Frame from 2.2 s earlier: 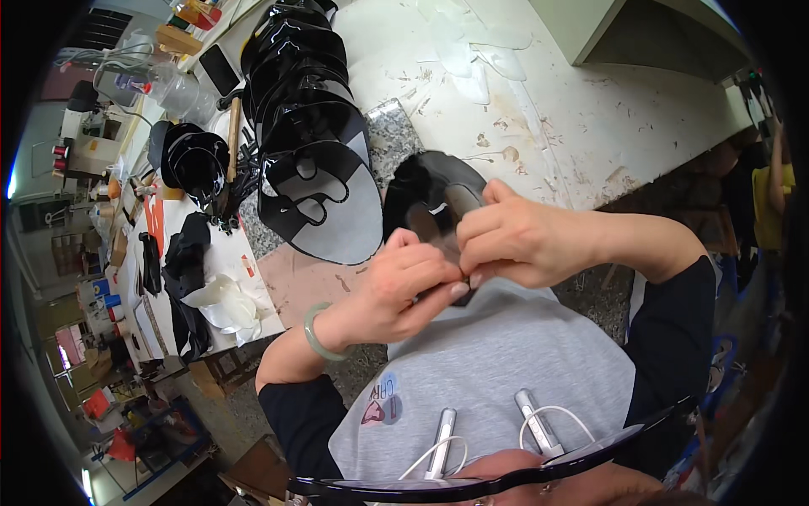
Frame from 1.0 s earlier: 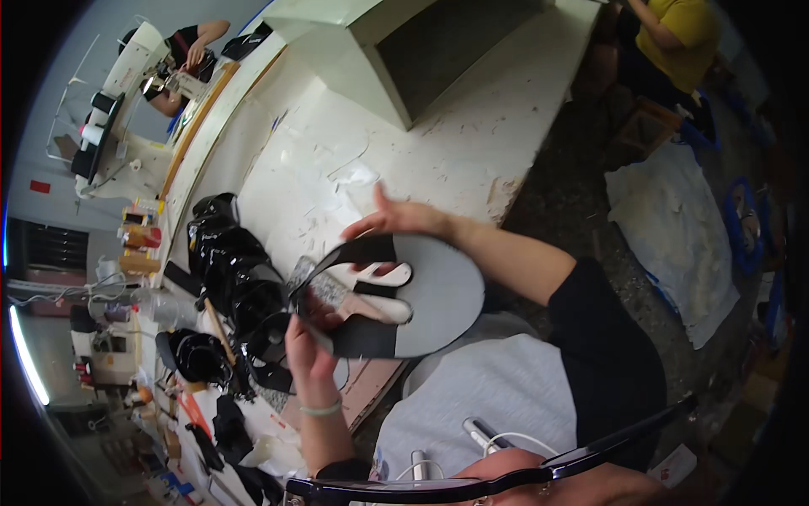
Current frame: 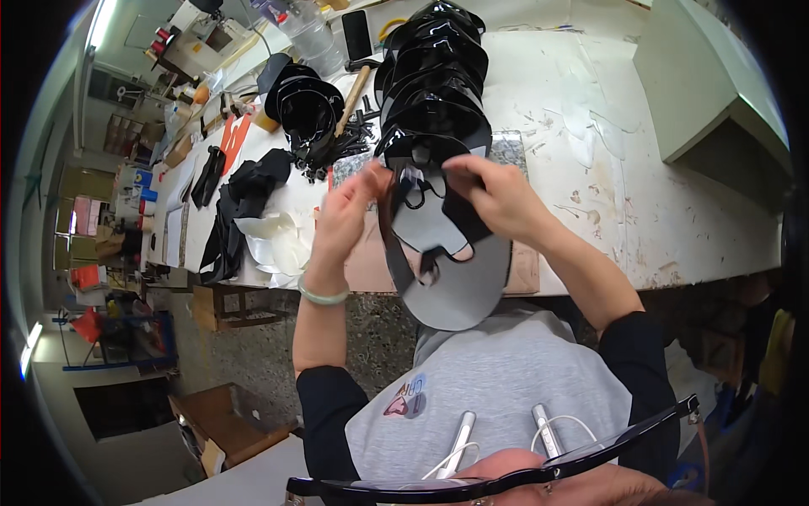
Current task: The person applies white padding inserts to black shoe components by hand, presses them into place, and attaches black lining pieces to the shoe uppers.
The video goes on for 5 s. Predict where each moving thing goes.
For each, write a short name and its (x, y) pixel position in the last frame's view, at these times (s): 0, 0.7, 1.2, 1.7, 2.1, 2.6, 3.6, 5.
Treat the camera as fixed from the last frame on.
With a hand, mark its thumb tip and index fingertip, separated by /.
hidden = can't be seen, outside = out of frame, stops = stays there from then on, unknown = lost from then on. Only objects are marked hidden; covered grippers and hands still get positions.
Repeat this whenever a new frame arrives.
glossy black shoe upper with gray inside: (445, 247) (444, 227) (444, 227) (444, 227) (444, 227) (444, 227) (444, 227) (450, 225)
white padding insert: hidden hidden hidden hidden (268, 243) (336, 270) (463, 273) (469, 274)
left hand: (368, 174)/(386, 171) (384, 220)/(363, 197) (346, 199)/(335, 185) (261, 269)/(254, 266) (276, 259)/(262, 257) (284, 267)/(269, 260) (436, 272)/(426, 261) (437, 283)/(417, 268)
right hand: (462, 185)/(453, 170) (588, 148)/(599, 129) (527, 101)/(528, 78) (320, 241)/(313, 235) (286, 246)/(284, 246) (352, 254)/(335, 266) (481, 262)/(478, 236) (503, 220)/(505, 203)

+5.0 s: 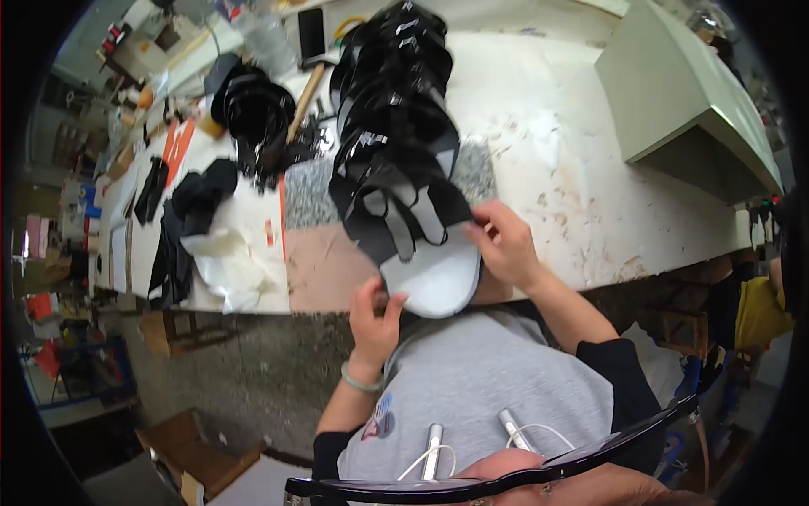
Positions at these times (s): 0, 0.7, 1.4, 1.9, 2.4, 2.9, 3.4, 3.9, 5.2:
glossy black shoe upper with gray inside: (415, 238) (527, 233) (429, 222) (434, 224) (433, 196) stops
white padding insert: (436, 286) (556, 270) (455, 255) (458, 258) (436, 274) (436, 274) (436, 274) (436, 274) hidden
black fabric lining piece: hidden hidden (194, 198) (204, 191) (189, 168) (222, 155) (232, 142) (332, 60) (404, 235)
glossy black shoe upper with gray inside: (386, 171) (375, 167) (321, 202) stops
left hand: (404, 299)/(382, 285) (340, 133)/(352, 107) (195, 218)/(191, 209) (177, 214)/(181, 202) (157, 162)/(160, 162) (185, 180)/(178, 162) (200, 174)/(204, 165) (186, 187)/(183, 184) (384, 259)/(386, 241)
right hand: (472, 230)/(474, 212) (572, 217)/(576, 207) (461, 183)/(457, 172) (470, 194)/(468, 187) (320, 163)/(319, 148) (204, 161)/(219, 163) (210, 141)/(219, 147) (311, 18)/(309, 34) (431, 222)/(427, 212)

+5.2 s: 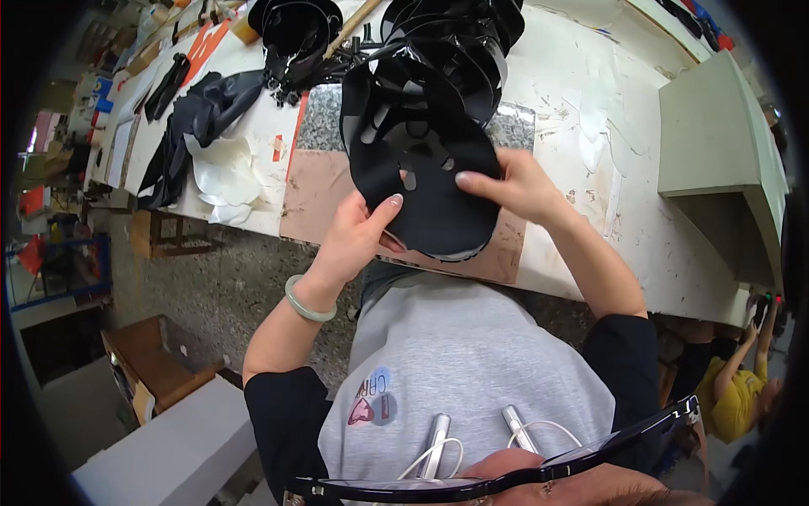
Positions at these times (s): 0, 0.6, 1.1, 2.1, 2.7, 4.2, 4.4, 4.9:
glossy black shoe upper with gray inside: (449, 253) (449, 253) (449, 253) (449, 253) (449, 253) (449, 253) (449, 253) (440, 199)
left hand: (399, 202)/(406, 185) (417, 232)/(395, 213) (420, 230)/(392, 203) (422, 229)/(389, 200) (423, 230)/(390, 219) (390, 207)/(377, 211) (393, 208)/(379, 213) (399, 208)/(374, 200)
right hand: (460, 178)/(458, 167) (468, 209)/(474, 180) (472, 209)/(477, 181) (473, 211)/(480, 185) (467, 275)/(457, 232) (456, 212)/(443, 194) (452, 201)/(441, 182) (443, 182)/(450, 169)

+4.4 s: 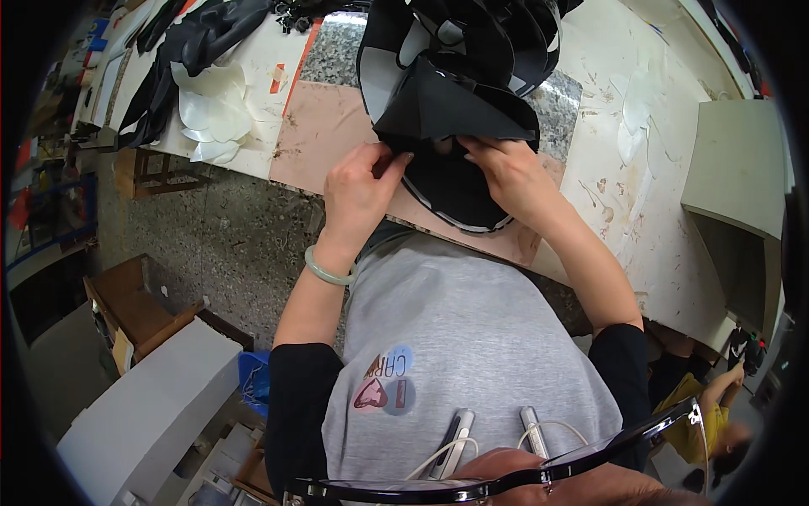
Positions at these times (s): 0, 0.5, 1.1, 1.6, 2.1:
glossy black shoe upper with gray inside: (493, 114) (470, 158) (442, 130) (476, 140) (438, 181)
black fabric lining piece: (453, 152) (456, 151) (448, 160) (514, 200) (446, 202)
left hand: (407, 160)/(389, 163) (414, 161)/(385, 148) (403, 148)/(376, 121) (450, 170)/(482, 161) (344, 178)/(398, 150)
right hand: (476, 162)/(467, 139) (469, 139)/(480, 126) (478, 122)/(458, 105) (535, 216)/(560, 183) (477, 289)/(494, 269)

